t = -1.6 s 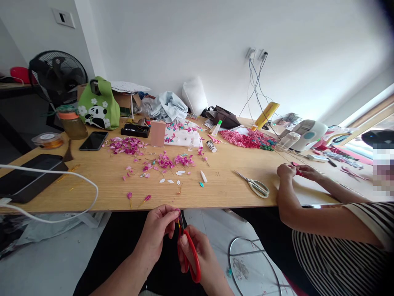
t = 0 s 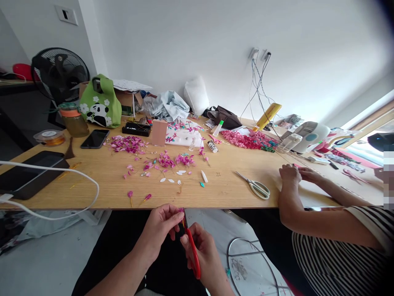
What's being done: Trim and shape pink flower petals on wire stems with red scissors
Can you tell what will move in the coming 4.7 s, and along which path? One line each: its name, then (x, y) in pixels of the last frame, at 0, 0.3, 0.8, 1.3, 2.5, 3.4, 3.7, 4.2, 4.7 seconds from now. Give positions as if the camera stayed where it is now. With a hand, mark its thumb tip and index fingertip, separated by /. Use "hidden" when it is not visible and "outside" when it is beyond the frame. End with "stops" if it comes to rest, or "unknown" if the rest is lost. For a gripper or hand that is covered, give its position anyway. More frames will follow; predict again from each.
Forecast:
right hand: (181, 232)/(187, 243) (180, 233)/(186, 243) (182, 233)/(186, 245) (181, 234)/(186, 245) (182, 233)/(189, 247) (185, 239)/(195, 248) (184, 235)/(193, 246) (180, 234)/(189, 244) (183, 233)/(189, 244)

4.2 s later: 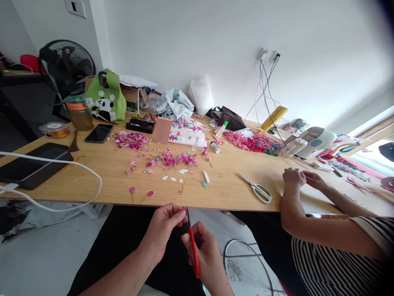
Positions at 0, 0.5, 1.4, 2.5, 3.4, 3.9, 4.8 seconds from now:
red-handled scissors: (193, 240) (193, 242) (195, 244) (196, 249) (198, 227) (188, 229) (187, 231)
pink petal on wire stem: (186, 211) (186, 213) (186, 217) (184, 222) (192, 199) (186, 201) (185, 203)
left hand: (189, 211)/(186, 219) (190, 212)/(184, 222) (189, 217)/(185, 222) (188, 223)/(183, 226) (174, 205)/(170, 224) (185, 202)/(184, 211) (186, 202)/(183, 209)
right hand: (182, 232)/(190, 243) (185, 232)/(190, 243) (186, 235)/(194, 246) (185, 244)/(197, 252) (192, 215)/(195, 229) (180, 219)/(185, 229) (179, 221)/(182, 232)

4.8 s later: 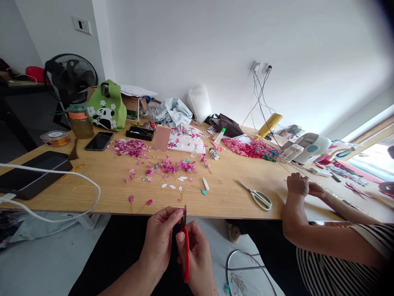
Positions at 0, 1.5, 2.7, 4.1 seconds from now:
red-handled scissors: (186, 242) (190, 245) (195, 252) (190, 245)
pink petal on wire stem: (184, 212) (184, 218) stops
left hand: (185, 211)/(182, 218) (185, 213)/(183, 220) (187, 221)/(183, 227) (187, 215)/(185, 222)
right hand: (178, 231)/(181, 243) (180, 235)/(187, 249) (182, 246)/(197, 258) (179, 237)/(187, 248)

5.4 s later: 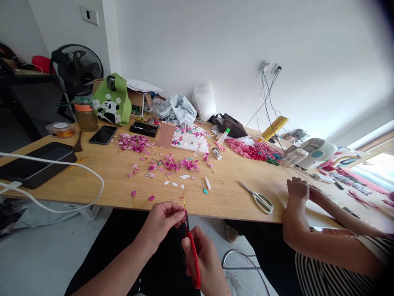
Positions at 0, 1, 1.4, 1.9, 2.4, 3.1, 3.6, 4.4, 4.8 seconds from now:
right hand: (182, 234)/(187, 248) (182, 238)/(190, 250) (180, 240)/(191, 253) (183, 239)/(190, 250) (184, 238)/(189, 251) (182, 243)/(193, 253) (182, 245)/(197, 252) stops

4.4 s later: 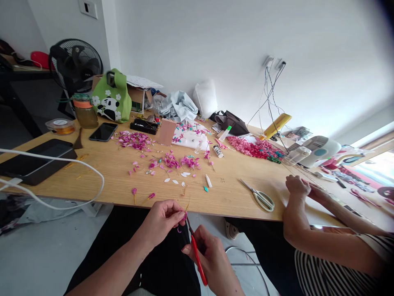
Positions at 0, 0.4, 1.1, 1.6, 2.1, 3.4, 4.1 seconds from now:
red-handled scissors: (195, 247) (193, 245) (192, 245) (196, 248) (189, 243) stops
right hand: (183, 244)/(198, 250) (183, 241)/(197, 249) (182, 241)/(196, 248) (184, 244)/(196, 251) (181, 238)/(188, 240) (179, 237)/(187, 241) (177, 241)/(186, 244)

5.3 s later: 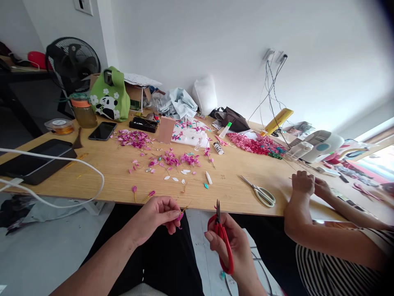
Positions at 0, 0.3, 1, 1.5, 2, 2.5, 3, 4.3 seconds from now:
red-handled scissors: (220, 235) (209, 250) (210, 241) (206, 237) (202, 234) stops
pink petal on wire stem: (180, 216) (178, 222) (178, 220) (175, 219) (172, 218) (170, 219) stops
left hand: (184, 212)/(179, 217) (182, 218)/(181, 221) (182, 217)/(182, 221) (180, 216)/(177, 219) (175, 215)/(175, 219) (174, 216)/(173, 219) stops
right hand: (204, 233)/(215, 236) (202, 251)/(208, 255) (198, 250)/(214, 249) (195, 250)/(214, 242) (189, 247)/(210, 237) (186, 247)/(208, 236) (188, 247)/(208, 236) (187, 243)/(208, 235)

